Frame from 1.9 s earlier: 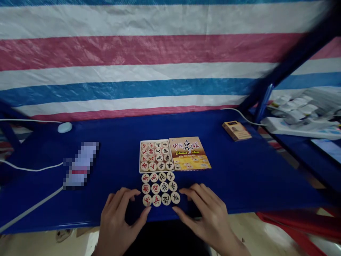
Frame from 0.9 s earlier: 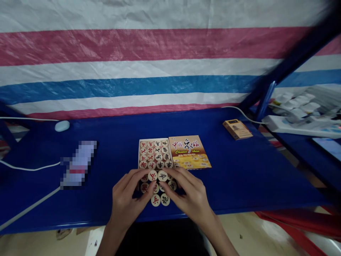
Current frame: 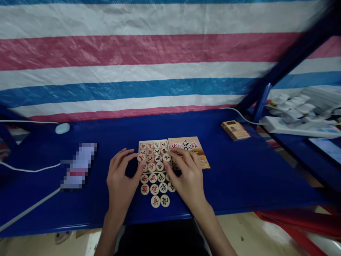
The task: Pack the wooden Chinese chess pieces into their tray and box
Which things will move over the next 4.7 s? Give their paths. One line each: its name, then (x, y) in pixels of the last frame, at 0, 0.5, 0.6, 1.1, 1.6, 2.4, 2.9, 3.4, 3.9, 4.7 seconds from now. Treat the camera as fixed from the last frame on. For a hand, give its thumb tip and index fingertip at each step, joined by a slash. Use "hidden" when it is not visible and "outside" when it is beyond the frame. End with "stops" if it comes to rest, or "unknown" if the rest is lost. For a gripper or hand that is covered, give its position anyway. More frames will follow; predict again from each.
round wooden chess piece, red character: (145, 189) (145, 189) (145, 189) (144, 189) (144, 193) (153, 179) (153, 178) (153, 179) (150, 162) (151, 158)
round wooden chess piece, black character: (172, 187) (172, 187) (172, 187) (172, 188) (173, 190) (162, 177) (163, 177) (163, 178) (160, 160) (158, 157)
left hand: (141, 163)/(139, 156) (142, 163)/(144, 155) (140, 164)/(142, 155) (140, 197)/(143, 188) (141, 196)/(142, 187) (151, 185)/(151, 175) (151, 184)/(152, 174) (151, 183)/(152, 175) (149, 167)/(148, 159) (148, 161)/(151, 153)
right hand: (168, 163)/(168, 153) (170, 165)/(164, 156) (172, 165)/(165, 155) (177, 195)/(174, 185) (176, 195)/(175, 187) (166, 183)/(162, 172) (165, 184)/(162, 172) (166, 185)/(162, 172) (162, 164)/(160, 154) (162, 161)/(157, 155)

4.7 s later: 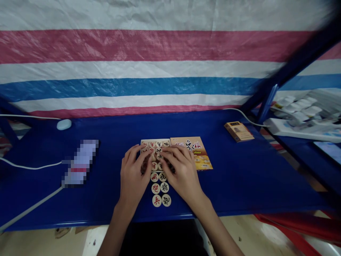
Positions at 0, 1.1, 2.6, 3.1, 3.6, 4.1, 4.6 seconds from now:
round wooden chess piece, red character: (157, 201) (157, 201) (155, 176) (147, 168) (146, 148) (145, 150) hidden
round wooden chess piece, black character: (166, 201) (166, 201) (164, 174) (166, 170) (166, 148) (166, 149) hidden
left hand: (150, 159)/(154, 152) (150, 210)/(150, 203) (153, 181)/(153, 173) (147, 172)/(145, 165) (145, 153)/(145, 146) (143, 153)/(149, 148) (148, 156)/(153, 148)
right hand: (164, 160)/(159, 154) (173, 213)/(173, 201) (167, 181)/(165, 170) (168, 175)/(168, 167) (169, 152)/(167, 144) (170, 154)/(163, 149) (170, 153)/(164, 149)

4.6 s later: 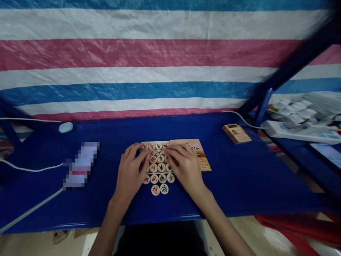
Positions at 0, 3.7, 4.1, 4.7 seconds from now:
right hand: (170, 155)/(163, 151) (185, 171)/(180, 167) stops

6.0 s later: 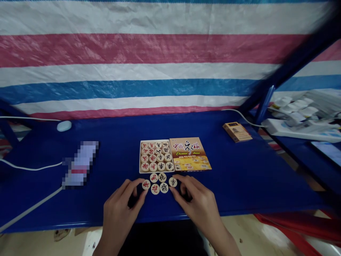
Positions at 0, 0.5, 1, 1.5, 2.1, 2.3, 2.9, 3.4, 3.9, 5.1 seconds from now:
round wooden chess piece, red character: (146, 184) (146, 185) (154, 175) (153, 176) (152, 148) (151, 150) stops
round wooden chess piece, black character: (173, 182) (174, 182) (164, 175) (163, 175) (159, 147) (158, 149) stops
round wooden chess piece, red character: (155, 189) (155, 189) (155, 189) (155, 189) (155, 189) (155, 189) (155, 189) (155, 189) (155, 177) (151, 175)
round wooden chess piece, black character: (164, 188) (164, 188) (164, 188) (164, 188) (164, 188) (164, 188) (164, 188) (164, 188) (165, 174) (161, 176)
left hand: (143, 190)/(143, 180) (143, 190)/(143, 182) (151, 180)/(154, 172) (151, 180)/(152, 171) (148, 149)/(150, 144) (150, 149)/(154, 145) (146, 148)/(150, 143) (151, 197)/(151, 188) (153, 184)/(155, 175) (149, 180)/(150, 172)
right hand: (175, 187)/(174, 178) (177, 188)/(175, 179) (168, 181)/(163, 169) (167, 180)/(163, 170) (160, 149)/(158, 144) (162, 149)/(158, 144) (162, 149)/(157, 145) (169, 197)/(167, 186) (167, 181)/(164, 170) (164, 182)/(160, 171)

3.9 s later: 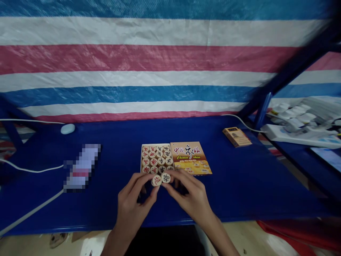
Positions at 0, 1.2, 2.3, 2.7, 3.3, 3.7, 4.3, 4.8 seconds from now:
round wooden chess piece, red character: (156, 181) (153, 179) (143, 156) (145, 147) stops
round wooden chess piece, black character: (166, 178) (162, 179) (172, 159) (167, 145) stops
left hand: (154, 187)/(156, 178) (150, 184)/(151, 175) (143, 160)/(143, 153) (145, 149)/(145, 143) (140, 162)/(142, 160) (150, 192)/(151, 180) (154, 188)/(154, 179) (152, 187)/(154, 178)
right hand: (168, 185)/(165, 174) (165, 186)/(162, 174) (174, 162)/(174, 154) (169, 147)/(168, 143) (172, 163)/(167, 159) (169, 191)/(169, 181) (169, 186)/(165, 175) (167, 189)/(163, 176)

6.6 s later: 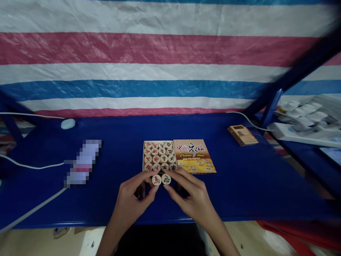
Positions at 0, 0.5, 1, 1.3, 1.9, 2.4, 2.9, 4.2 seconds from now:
round wooden chess piece, red character: (157, 180) (151, 157) (155, 145) (156, 144) (156, 145) (156, 145) (156, 145) hidden
round wooden chess piece, black character: (166, 179) (169, 158) (163, 145) (162, 144) (162, 145) (162, 145) (162, 145) hidden
yellow Chinese chess box lid: (194, 156) (194, 156) (194, 156) (194, 156) (194, 156) (195, 156) (201, 169) (160, 157)
left hand: (155, 186)/(159, 173) (150, 161)/(152, 151) (154, 147)/(157, 140) (152, 144)/(157, 139) (152, 145)/(155, 142) (149, 143)/(153, 139) (176, 208)/(185, 200) (148, 169)/(152, 156)
right hand: (169, 186)/(165, 170) (170, 162)/(167, 153) (165, 147)/(163, 141) (165, 146)/(161, 141) (178, 148)/(171, 141) (183, 149)/(177, 139) (210, 177)/(212, 160) (172, 171)/(170, 153)

